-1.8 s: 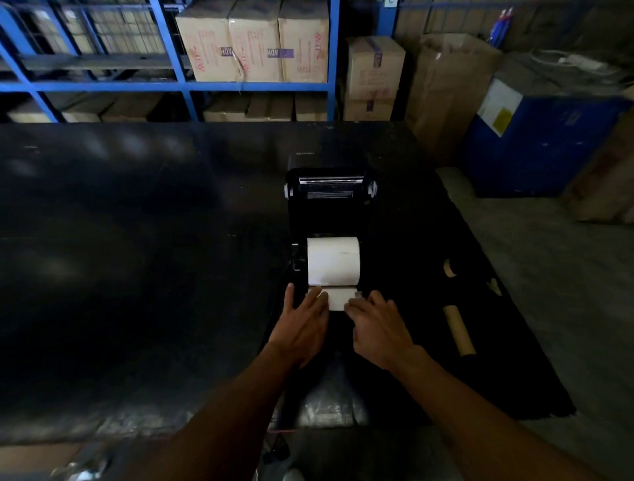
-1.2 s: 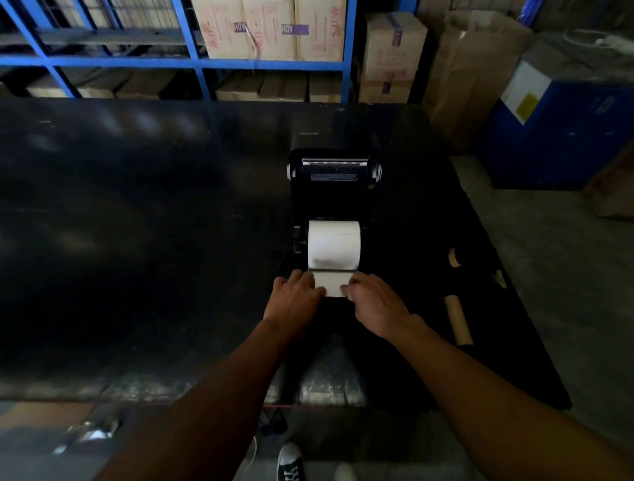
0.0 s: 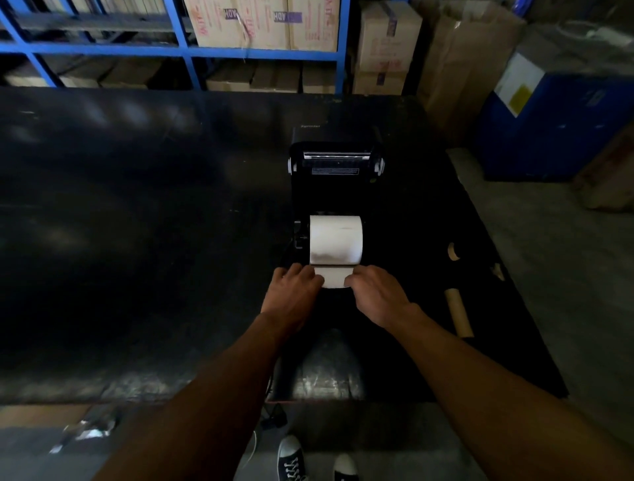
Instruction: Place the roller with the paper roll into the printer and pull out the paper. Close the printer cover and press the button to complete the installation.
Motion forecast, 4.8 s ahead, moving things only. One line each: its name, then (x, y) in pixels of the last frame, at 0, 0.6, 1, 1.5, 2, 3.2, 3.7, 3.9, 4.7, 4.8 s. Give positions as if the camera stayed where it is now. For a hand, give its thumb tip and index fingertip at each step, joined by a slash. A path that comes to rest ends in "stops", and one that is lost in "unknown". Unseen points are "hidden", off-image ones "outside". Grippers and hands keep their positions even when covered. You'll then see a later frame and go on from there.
white paper roll: (336, 242) (338, 255) (341, 260) (342, 260) (343, 257) (341, 344) stops
left hand: (311, 293)/(317, 276) (311, 317)/(316, 300) (318, 331)/(324, 302) (321, 334)/(320, 314) (313, 311)/(325, 299) (314, 214)/(322, 211) (319, 135)/(300, 134) (313, 114)/(300, 138) (311, 164)/(296, 173) (312, 182)/(297, 187)
right hand: (359, 286)/(348, 283) (368, 312)/(353, 306) (364, 327)/(355, 323) (365, 333)/(359, 331) (363, 308)/(355, 308) (369, 233)/(367, 238) (374, 140)/(378, 149) (368, 124)/(382, 132) (366, 168)/(387, 166) (366, 187)/(389, 180)

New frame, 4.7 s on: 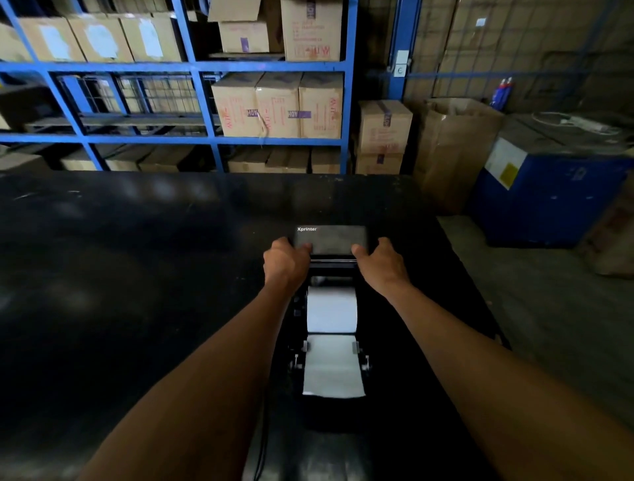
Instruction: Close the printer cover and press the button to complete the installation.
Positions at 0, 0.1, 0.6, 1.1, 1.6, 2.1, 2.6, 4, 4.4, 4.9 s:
black label printer with hinged cover: (331, 260) (331, 268) (334, 314) (334, 319) stops
left hand: (307, 242)/(295, 248) (307, 258)/(295, 260) (305, 351)/(294, 338) (293, 339)/(294, 351) (292, 343)/(294, 352) (292, 348)/(292, 356) (293, 348)/(292, 353) (295, 349)/(283, 346) stops
right hand: (355, 245)/(376, 242) (356, 262)/(378, 254) (356, 354)/(371, 342) (366, 348)/(369, 349) (365, 352)/(363, 356) (365, 356)/(366, 355) (366, 355)/(371, 352) (360, 356)/(380, 344) (363, 357)/(381, 346) (364, 355)/(385, 342)

